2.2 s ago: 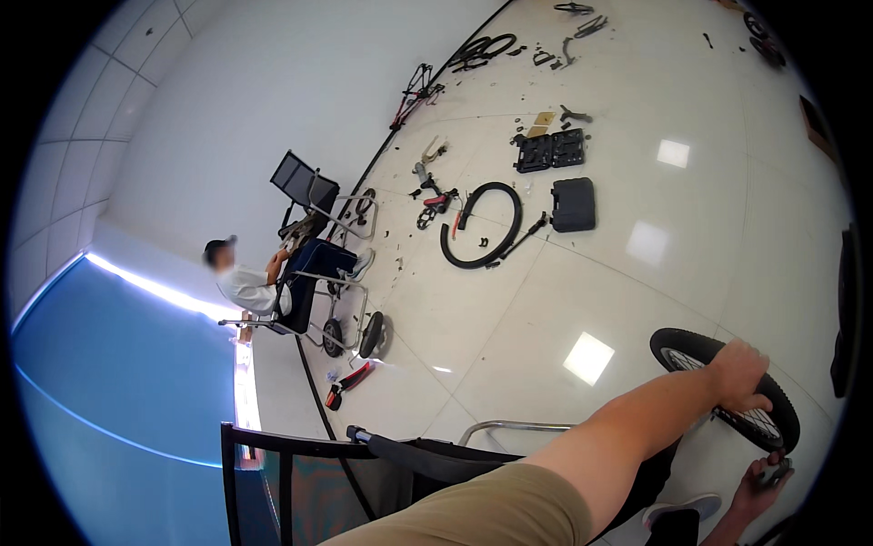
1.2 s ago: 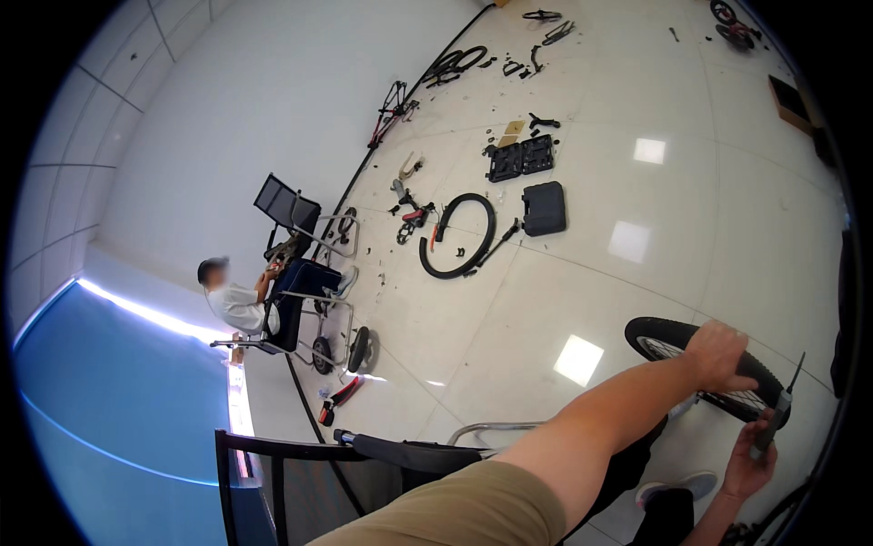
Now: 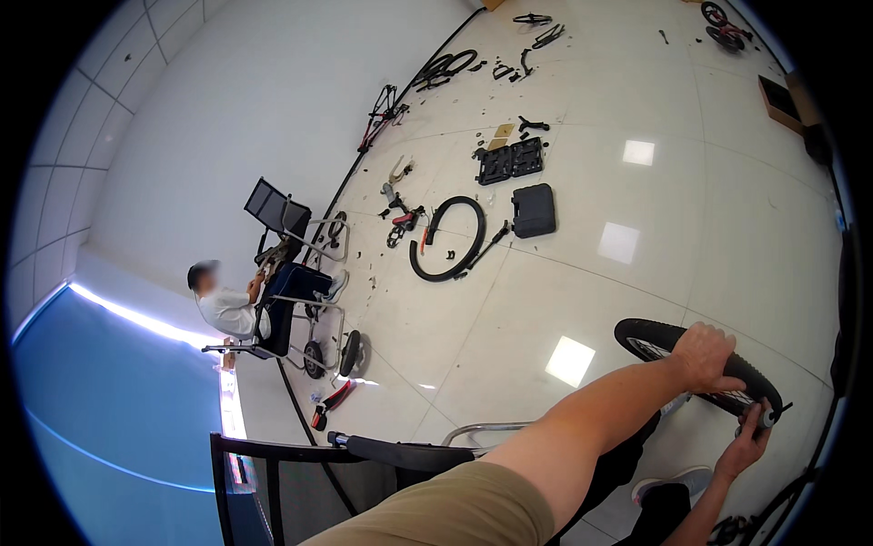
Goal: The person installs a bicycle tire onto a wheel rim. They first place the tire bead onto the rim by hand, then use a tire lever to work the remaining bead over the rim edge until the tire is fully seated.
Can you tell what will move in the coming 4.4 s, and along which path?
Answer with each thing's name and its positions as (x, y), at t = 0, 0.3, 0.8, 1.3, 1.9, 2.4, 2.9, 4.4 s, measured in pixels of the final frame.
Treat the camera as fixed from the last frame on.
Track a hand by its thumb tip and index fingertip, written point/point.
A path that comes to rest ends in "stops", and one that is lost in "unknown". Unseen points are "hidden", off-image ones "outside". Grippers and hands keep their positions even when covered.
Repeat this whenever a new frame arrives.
spoked bicycle wheel with black knobby tire: (698, 371) (691, 372) (721, 371) (721, 377) (724, 374) (720, 370) stops
gray-handled screwdriver: (768, 418) (768, 417) (750, 377) (750, 381) (754, 382) (755, 393) (765, 414) (773, 424)
left hand: (733, 390)/(717, 356) (730, 399)/(715, 363) (722, 356)/(701, 328) (720, 360)/(696, 329) (726, 358)/(697, 334) (726, 379)/(719, 340) (715, 374)/(725, 337) (733, 396)/(721, 356)
right hand: (758, 409)/(762, 398) (760, 408)/(777, 398) (737, 375)/(754, 366) (740, 379)/(756, 369) (743, 380)/(758, 370) (744, 391)/(762, 381) (752, 406)/(772, 397) (760, 416)/(776, 404)

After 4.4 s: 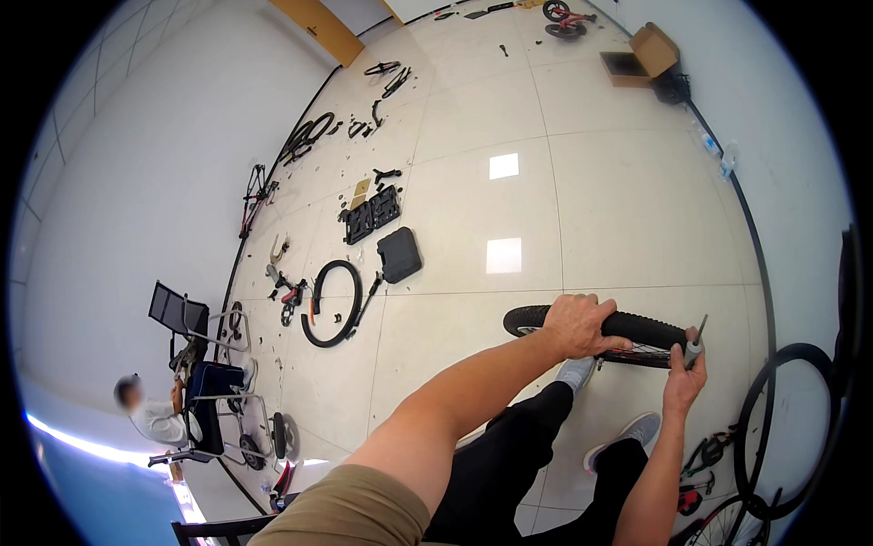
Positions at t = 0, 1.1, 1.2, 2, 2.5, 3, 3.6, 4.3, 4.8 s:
spoked bicycle wheel with black knobby tire: (607, 336) (613, 331) (614, 331) (617, 325) (610, 322) (639, 348) (628, 347) (604, 357) (656, 318)
gray-handled screwdriver: (694, 348) (677, 339) (674, 337) (654, 344) (664, 353) (637, 337) (626, 338) (647, 380) (660, 385)
left hand: (628, 346)/(601, 318) (622, 331)/(586, 315) (619, 330)/(585, 313) (608, 290)/(580, 273) (576, 293)/(568, 272) (592, 334)/(584, 303) (601, 344)/(590, 316) (594, 362)/(604, 345) (650, 340)/(640, 306)
right hand: (676, 348)/(690, 330) (660, 340)/(676, 325) (657, 338)/(673, 324) (637, 339)/(631, 340) (650, 339)/(644, 338) (636, 341)/(652, 320) (613, 345)/(634, 326) (640, 387)/(665, 370) (633, 377)/(655, 367)

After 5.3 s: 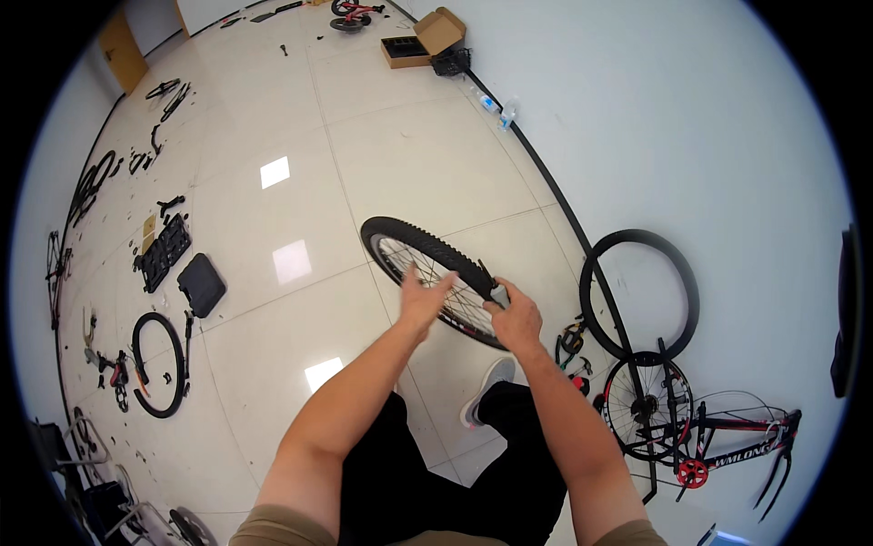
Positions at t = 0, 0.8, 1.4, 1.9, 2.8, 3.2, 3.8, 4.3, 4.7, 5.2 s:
spoked bicycle wheel with black knobby tire: (436, 280) (442, 284) (442, 282) (449, 283) (445, 290) (443, 295) (452, 320) (454, 318) (446, 317) (444, 309)
gray-handled screwdriver: (498, 293) (483, 282) (484, 249) (479, 254) (516, 271) (489, 279) (477, 289) (478, 287) (466, 273) (532, 263)
left hand: (453, 275)/(419, 263) (437, 284)/(432, 254) (443, 266)/(425, 258) (459, 274)/(432, 264) (446, 273)/(417, 274) (452, 285)/(425, 280) (460, 304)/(447, 278) (466, 298)/(435, 290) (456, 287)/(423, 285) (454, 280)/(422, 278)
right hand: (487, 304)/(498, 279) (468, 287)/(482, 262) (472, 268)/(489, 263) (471, 279)/(482, 272) (503, 278)/(509, 275) (479, 294)/(486, 275) (470, 309)/(479, 294) (471, 312)/(480, 297) (463, 301)/(472, 291) (503, 276)/(509, 278)

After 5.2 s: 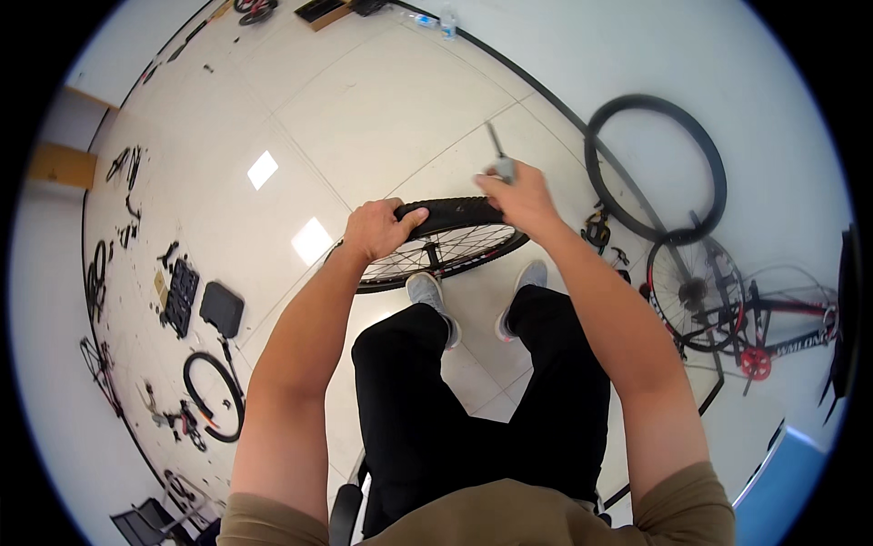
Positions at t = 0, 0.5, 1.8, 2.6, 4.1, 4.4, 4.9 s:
gray-handled screwdriver: (503, 165) (477, 246) (473, 229) (475, 225) (472, 226) (471, 250) (455, 255)
left hand: (426, 213)/(398, 222) (434, 206)/(406, 217) (447, 204)/(418, 215) (448, 204)/(418, 217) (453, 200)/(424, 213) (445, 201)/(417, 213) (434, 206)/(407, 208)
right hand: (474, 191)/(486, 189) (492, 259)/(488, 238) (487, 234)/(487, 224) (492, 234)/(487, 218) (483, 256)/(479, 238) (471, 273)/(477, 242) (447, 266)/(451, 254)

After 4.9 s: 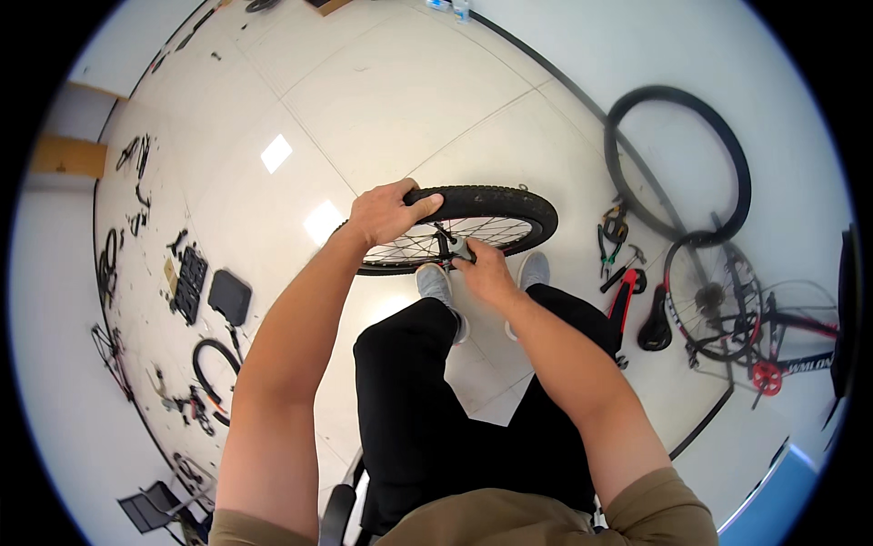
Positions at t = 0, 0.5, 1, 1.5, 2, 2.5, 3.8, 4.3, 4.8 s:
spoked bicycle wheel with black knobby tire: (445, 229) (446, 230) (449, 231) (436, 226) (455, 232) (469, 233) (459, 239) (454, 243) (455, 245)
gray-handled screwdriver: (462, 250) (428, 261) (441, 280) (442, 258) (494, 214) (502, 210) (457, 208) (462, 195) (465, 190)
left hand: (438, 201)/(412, 201) (424, 193)/(400, 189) (429, 190)/(400, 190) (392, 221)/(389, 185) (412, 236)/(420, 190) (421, 250)/(391, 206) (428, 234)/(402, 225) (430, 233)/(405, 230) (432, 234)/(407, 232)
right hand: (454, 261)/(458, 249) (435, 278)/(437, 271) (433, 296)/(433, 306) (430, 268)/(429, 273) (476, 202)/(466, 206) (487, 182)/(474, 197) (449, 226)/(448, 196) (450, 220)/(454, 200) (447, 213)/(462, 204)

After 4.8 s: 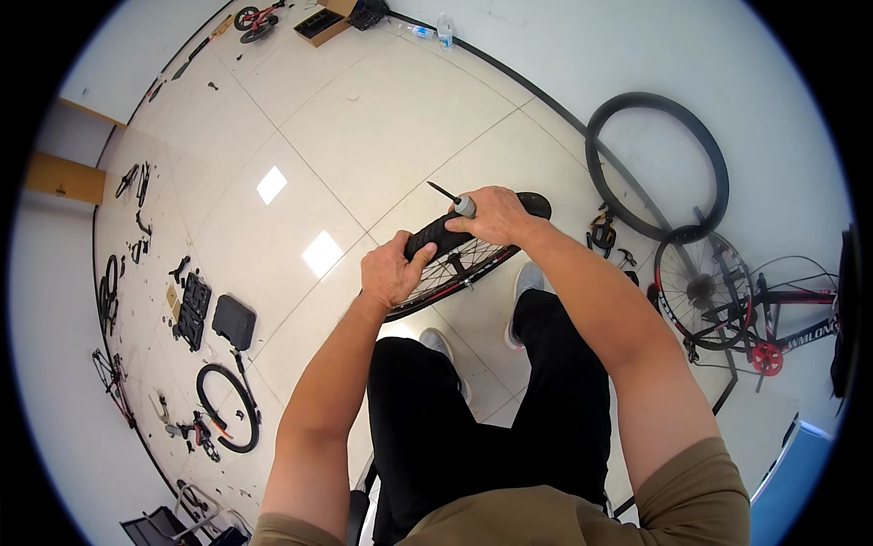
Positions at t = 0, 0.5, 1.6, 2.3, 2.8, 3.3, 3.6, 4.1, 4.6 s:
spoked bicycle wheel with black knobby tire: (456, 257) (454, 257) (459, 257) (451, 246) (449, 242) (445, 244) (449, 247) (442, 244) (439, 242)
gray-handled screwdriver: (462, 205) (455, 200) (454, 209) (452, 206) (447, 187) (446, 192) (450, 189) (484, 170) (499, 230)
left hand: (434, 246)/(410, 247) (429, 241)/(406, 247) (436, 234)/(411, 243) (430, 226)/(404, 231) (427, 214)/(402, 231) (427, 218)/(401, 233) (429, 218)/(403, 232) (443, 214)/(417, 228) (451, 208)/(429, 220)
right hand: (447, 226)/(460, 219) (442, 222)/(460, 215) (441, 228)/(456, 217) (436, 219)/(448, 205) (434, 208)/(454, 203) (434, 211)/(450, 206) (435, 208)/(449, 201) (460, 177)/(463, 176) (507, 250)/(511, 239)

